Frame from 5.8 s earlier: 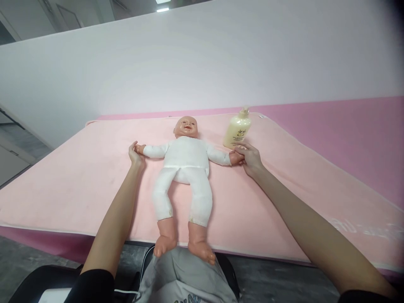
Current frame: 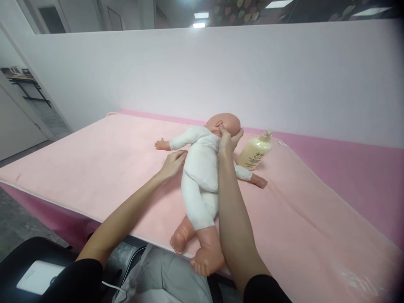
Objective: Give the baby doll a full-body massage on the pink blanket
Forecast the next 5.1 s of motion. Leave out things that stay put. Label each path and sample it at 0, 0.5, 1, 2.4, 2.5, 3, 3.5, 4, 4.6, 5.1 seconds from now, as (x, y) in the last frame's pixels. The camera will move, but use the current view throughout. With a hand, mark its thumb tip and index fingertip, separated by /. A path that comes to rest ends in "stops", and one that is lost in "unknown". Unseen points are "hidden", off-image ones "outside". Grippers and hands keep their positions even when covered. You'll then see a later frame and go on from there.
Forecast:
left hand: (188, 153)/(193, 156) (195, 165)/(192, 149) (187, 161)/(187, 156) (190, 160)/(190, 164) (189, 157)/(192, 159) (190, 155)/(193, 154) (195, 147)/(196, 147) (193, 148)/(194, 148) (180, 157)/(184, 154) (178, 156)/(176, 150)
right hand: (222, 126)/(243, 128) (206, 137)/(222, 134) unknown

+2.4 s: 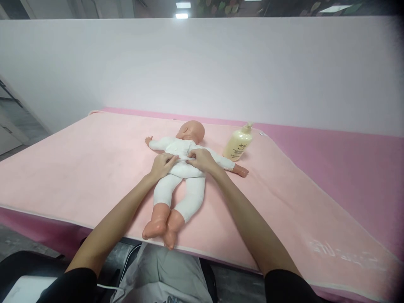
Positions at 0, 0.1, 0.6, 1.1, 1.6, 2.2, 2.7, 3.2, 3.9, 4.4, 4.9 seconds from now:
left hand: (178, 157)/(179, 161) (177, 153)/(180, 155) (178, 152)/(182, 150) (182, 144)/(184, 143) (181, 145)/(182, 145) (169, 154)/(173, 151) (167, 154)/(164, 147) (176, 154)/(162, 139) (172, 151)/(153, 139) (172, 151)/(167, 141) (172, 151)/(168, 141)
right hand: (187, 162)/(188, 160) (188, 161)/(189, 160) (191, 153)/(188, 155) (195, 153)/(192, 153) (196, 147)/(196, 145) (200, 149)/(196, 147) stops

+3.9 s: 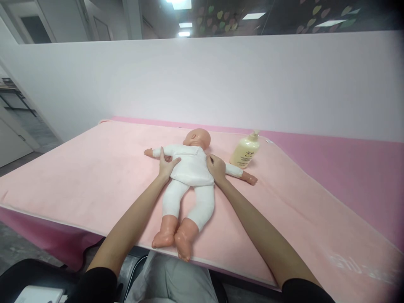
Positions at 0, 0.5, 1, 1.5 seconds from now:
left hand: (180, 158)/(160, 146) (180, 158)/(174, 148) stops

